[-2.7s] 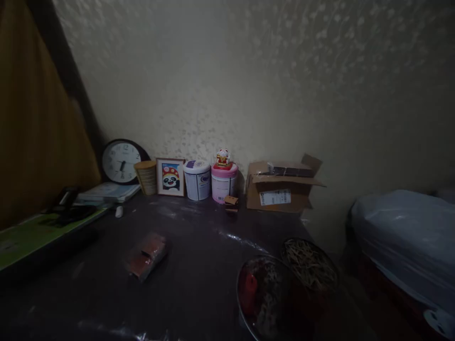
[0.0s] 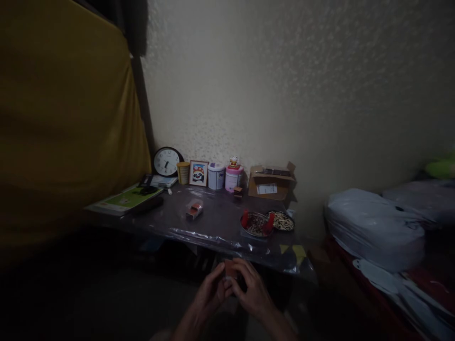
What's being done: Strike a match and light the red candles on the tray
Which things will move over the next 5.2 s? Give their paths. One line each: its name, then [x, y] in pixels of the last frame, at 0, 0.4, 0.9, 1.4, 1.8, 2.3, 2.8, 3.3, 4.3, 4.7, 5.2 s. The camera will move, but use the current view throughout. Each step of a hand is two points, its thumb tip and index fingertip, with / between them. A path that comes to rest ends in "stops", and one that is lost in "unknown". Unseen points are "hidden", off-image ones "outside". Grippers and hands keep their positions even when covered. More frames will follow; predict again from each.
small brown matchbox: [230, 271] [231, 271] [231, 271] [231, 271] [231, 271] [233, 269] [229, 272] [233, 280] [230, 287] stops
left hand: [225, 266]/[230, 265] [225, 267]/[230, 265] [225, 268]/[231, 265] [225, 268]/[231, 264] [225, 268]/[231, 264] [227, 270]/[232, 261] [224, 268]/[231, 263] [229, 274]/[238, 268] [228, 277]/[239, 275] stops
right hand: [234, 281]/[230, 269] [236, 280]/[230, 270] [237, 281]/[231, 271] [237, 282]/[230, 271] [239, 282]/[231, 270] [239, 280]/[231, 270] [241, 269]/[239, 262] [242, 266]/[244, 272] [241, 281]/[236, 283] stops

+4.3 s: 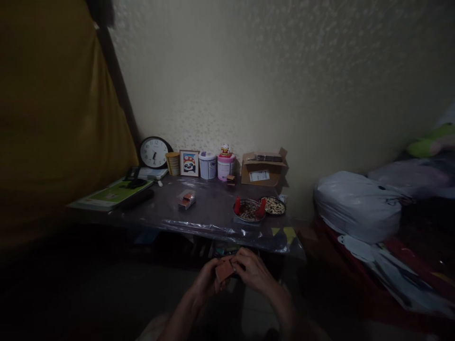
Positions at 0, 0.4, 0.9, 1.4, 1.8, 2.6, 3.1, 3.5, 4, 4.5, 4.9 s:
small brown matchbox: [225, 270] [225, 270] [225, 270] [225, 272] [225, 273] [224, 267] [226, 268] [225, 258] stops
left hand: [223, 261]/[233, 258] [224, 261]/[233, 258] [224, 262]/[233, 259] [224, 263]/[235, 261] [224, 262]/[235, 262] [222, 260]/[230, 253] [224, 259]/[232, 254] [219, 252]/[225, 244] [217, 250]/[222, 241] [221, 254]/[223, 245] [219, 251]/[222, 248]
right hand: [235, 263]/[230, 266] [235, 263]/[228, 265] [236, 264]/[229, 265] [236, 267]/[235, 271] [236, 266]/[235, 271] [240, 262]/[234, 263] [233, 257]/[231, 261] [243, 243]/[241, 245] [226, 264]/[228, 245] [230, 259]/[229, 250] [241, 243]/[239, 242]

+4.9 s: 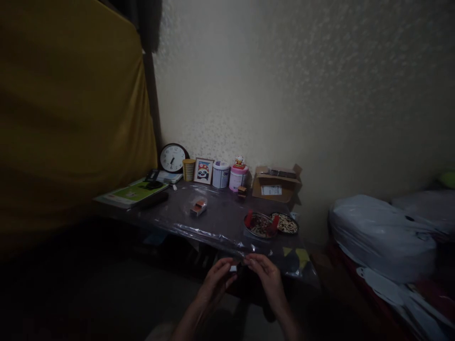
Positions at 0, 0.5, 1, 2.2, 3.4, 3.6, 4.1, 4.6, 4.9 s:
small brown matchbox: [231, 271] [234, 272] [234, 271] [238, 264] [238, 269] [236, 267] [223, 274] [203, 287] [202, 288]
wooden matchstick: [243, 260] [241, 265] [242, 264] [248, 258] [248, 261] [256, 262] [270, 245] [271, 234] [268, 228]
left hand: [228, 264]/[231, 261] [231, 267]/[233, 264] [233, 269]/[234, 264] [235, 260]/[239, 260] [236, 265]/[237, 261] [234, 260]/[237, 258] [220, 269]/[224, 267] [202, 280]/[209, 274] [198, 283]/[208, 276]
right hand: [252, 259]/[249, 258] [248, 267]/[242, 266] [247, 266]/[243, 266] [258, 261]/[251, 259] [257, 266]/[250, 264] [262, 269]/[257, 264] [280, 250]/[276, 252] [279, 236]/[276, 238] [276, 231]/[272, 234]

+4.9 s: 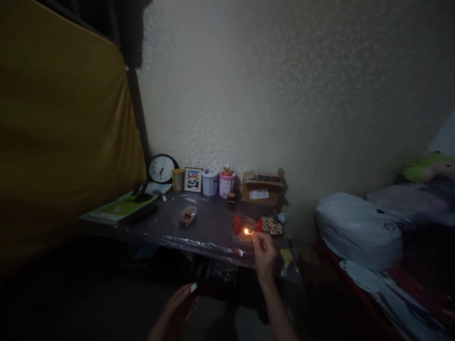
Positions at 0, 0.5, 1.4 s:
wooden matchstick: [250, 233] [248, 228] [245, 218]
right hand: [256, 235]/[254, 238] [252, 231]/[251, 230] [249, 220]/[250, 221]

